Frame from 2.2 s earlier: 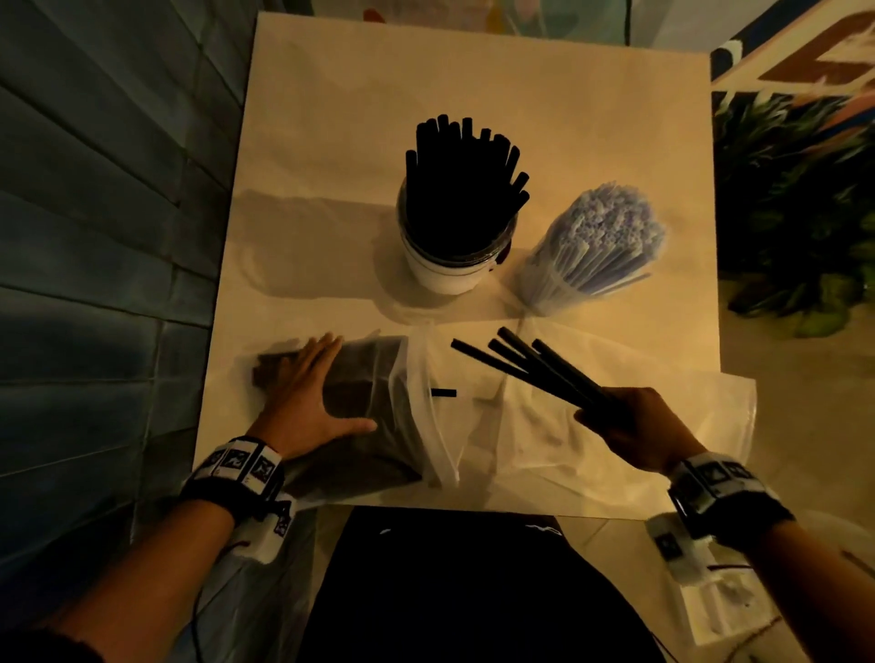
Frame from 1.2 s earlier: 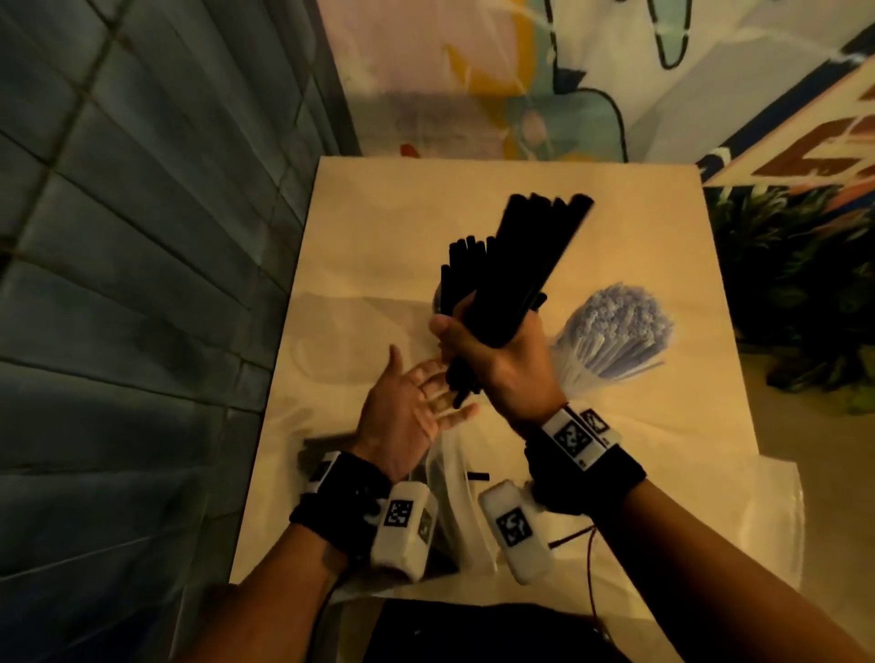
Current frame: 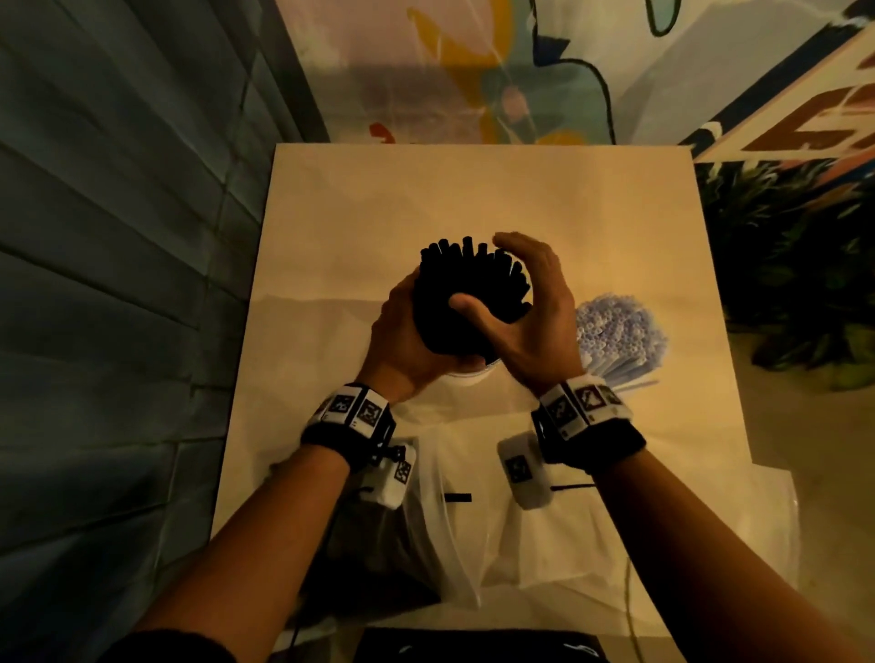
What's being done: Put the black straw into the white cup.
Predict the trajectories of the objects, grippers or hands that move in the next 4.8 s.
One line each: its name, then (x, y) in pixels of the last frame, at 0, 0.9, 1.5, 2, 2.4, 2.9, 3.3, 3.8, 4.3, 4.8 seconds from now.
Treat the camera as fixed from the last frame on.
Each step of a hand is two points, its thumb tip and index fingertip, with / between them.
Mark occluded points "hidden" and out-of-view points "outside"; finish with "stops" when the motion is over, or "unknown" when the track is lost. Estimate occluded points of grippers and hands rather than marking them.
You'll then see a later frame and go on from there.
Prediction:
left hand: (489, 351)/(459, 275) (459, 315)/(450, 277) (387, 492)/(345, 418) (355, 572)/(327, 463) (351, 574)/(325, 467) (352, 572)/(323, 467) (354, 569)/(320, 467) (357, 566)/(322, 469) stops
right hand: (459, 292)/(497, 243) (424, 320)/(480, 239) (479, 404)/(489, 407) (457, 511)/(451, 508) (420, 532)/(409, 495) (394, 501)/(390, 479) (389, 514)/(393, 505) (380, 539)/(392, 520) (406, 526)/(409, 509) (512, 519)/(521, 512)

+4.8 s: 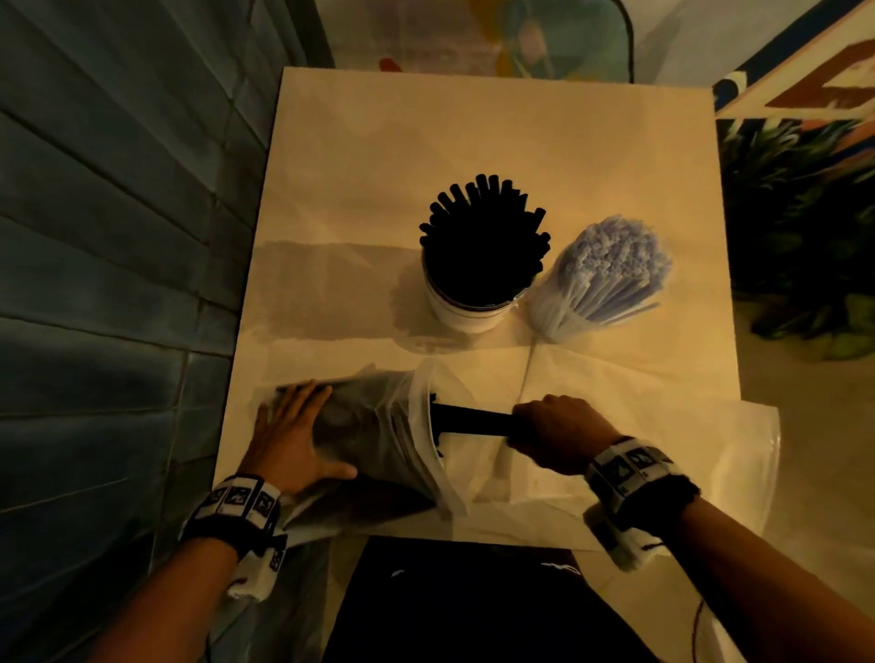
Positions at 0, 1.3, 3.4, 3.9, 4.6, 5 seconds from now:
bunch of black straws: (476, 421) (626, 157) hidden hidden hidden hidden
left hand: (360, 469)/(326, 384) (491, 322)/(442, 225) (474, 293)/(450, 224) (481, 259)/(438, 196) (369, 477)/(334, 387) (374, 476)/(333, 394)
right hand: (507, 435)/(516, 431) (551, 158)/(555, 198) (452, 241)/(479, 189) (469, 185)/(483, 179) (430, 449)/(423, 443) (405, 438)/(395, 416)

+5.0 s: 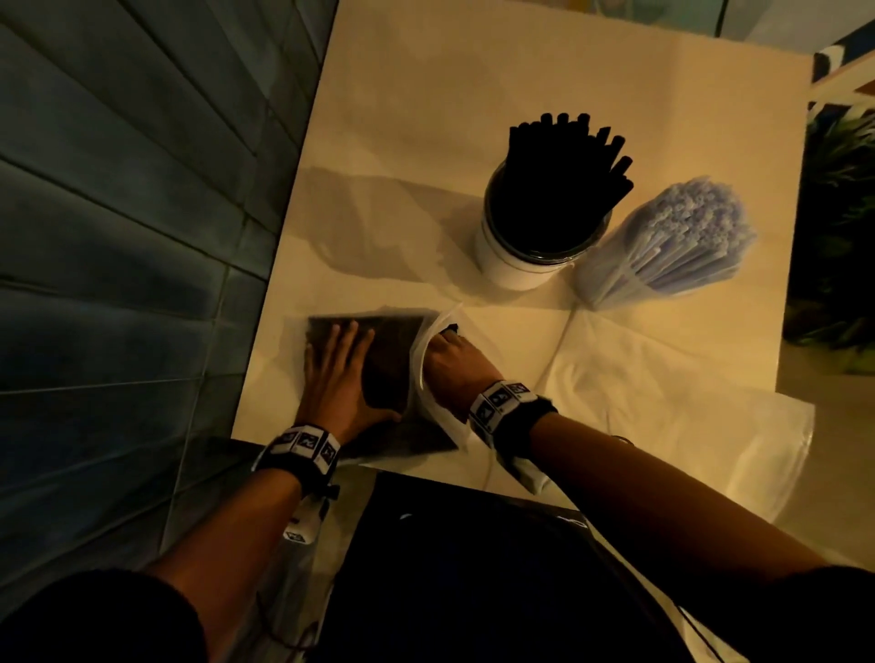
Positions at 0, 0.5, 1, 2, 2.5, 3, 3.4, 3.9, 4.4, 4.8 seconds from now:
bunch of black straws: hidden hidden hidden (528, 357) (554, 255) (637, 211) (671, 133) (613, 149) hidden hidden
left hand: (398, 416)/(366, 331) (399, 409)/(364, 327) (405, 397)/(368, 320) (469, 263)/(483, 249) (451, 261)/(491, 280) (507, 254)/(528, 263) (551, 244)/(486, 176) (581, 219)/(530, 162) (543, 215)/(519, 137) (472, 254)/(447, 198)
right hand: (434, 384)/(426, 361) (413, 384)/(416, 360) (451, 385)/(452, 353) (552, 383)/(560, 380) (493, 273)/(516, 275) (542, 213)/(566, 230) (591, 129)/(594, 153) (595, 106)/(608, 100) (571, 129)/(591, 116) (595, 191)/(590, 202)

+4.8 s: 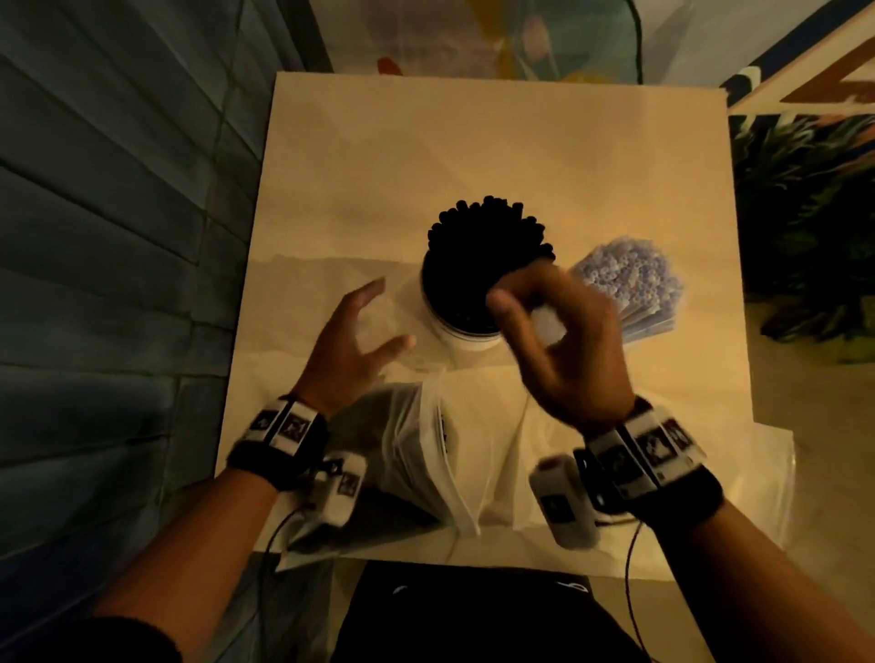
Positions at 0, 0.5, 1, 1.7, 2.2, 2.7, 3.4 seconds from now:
bunch of black straws: hidden hidden hidden hidden hidden (480, 440) (448, 425)
left hand: (412, 339)/(384, 283) (355, 487)/(326, 396) (360, 482)/(326, 394) (363, 478)/(323, 393) (362, 477)/(322, 392) (357, 471)/(320, 392) (393, 342)/(440, 342)
right hand: (497, 293)/(498, 300) (429, 472)/(413, 434) (392, 442)/(397, 409) (389, 449)/(396, 420) (391, 442)/(395, 415) (524, 449)/(517, 445) (436, 442)/(439, 431)

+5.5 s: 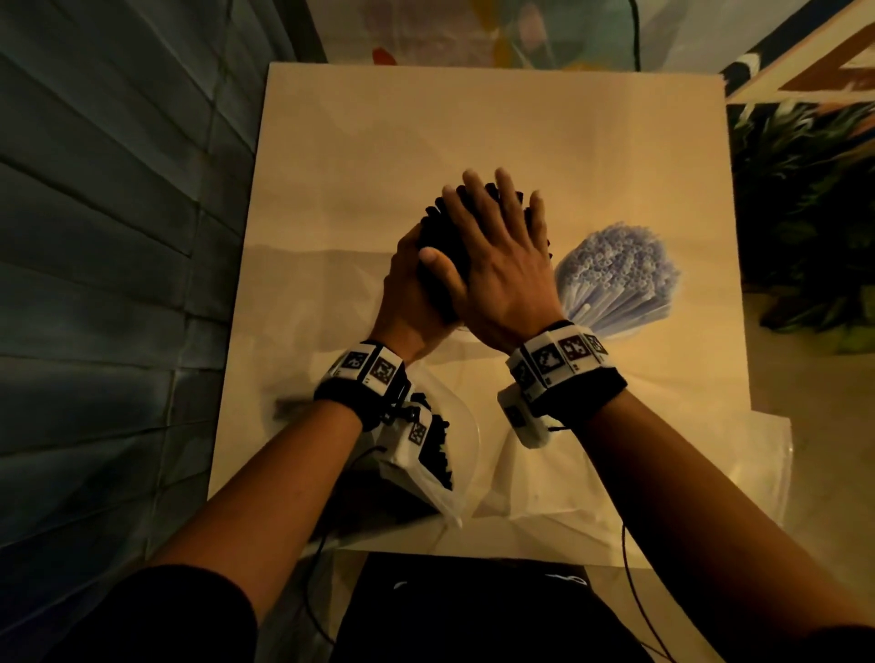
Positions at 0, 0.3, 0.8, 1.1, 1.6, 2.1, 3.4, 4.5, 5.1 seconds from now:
bunch of black straws: hidden hidden hidden hidden hidden hidden hidden (474, 419) (522, 314)
left hand: (489, 264)/(460, 227) (462, 322)/(413, 244) (354, 496)/(311, 411) (361, 480)/(314, 401) (363, 481)/(316, 400) (358, 468)/(315, 400) (359, 470)/(316, 402) (407, 341)/(449, 346) (439, 368)/(476, 362)
right hand: (429, 244)/(452, 186) (446, 274)/(451, 234) (411, 454)/(396, 425) (390, 450)/(383, 410) (384, 454)/(389, 429) (384, 465)/(393, 438) (399, 459)/(403, 441) (496, 439)/(499, 434) (435, 361)/(445, 371)

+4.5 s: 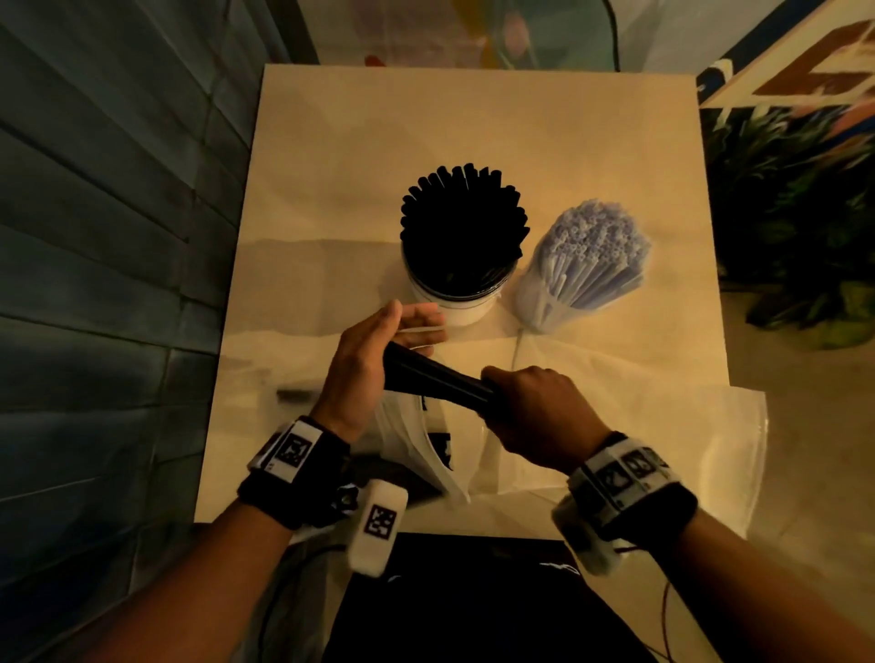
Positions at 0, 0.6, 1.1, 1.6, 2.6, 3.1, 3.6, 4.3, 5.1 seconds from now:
bunch of black straws: (458, 387) (496, 270) (540, 295) (611, 164) hidden hidden hidden hidden hidden
left hand: (392, 304)/(432, 313) (423, 334)/(459, 331) (452, 344)/(455, 368) (466, 297)/(394, 228) unknown
right hand: (480, 404)/(482, 400) (416, 315)/(426, 326) (475, 281)/(488, 304) (556, 128)/(553, 157) (473, 188)/(475, 145) unknown

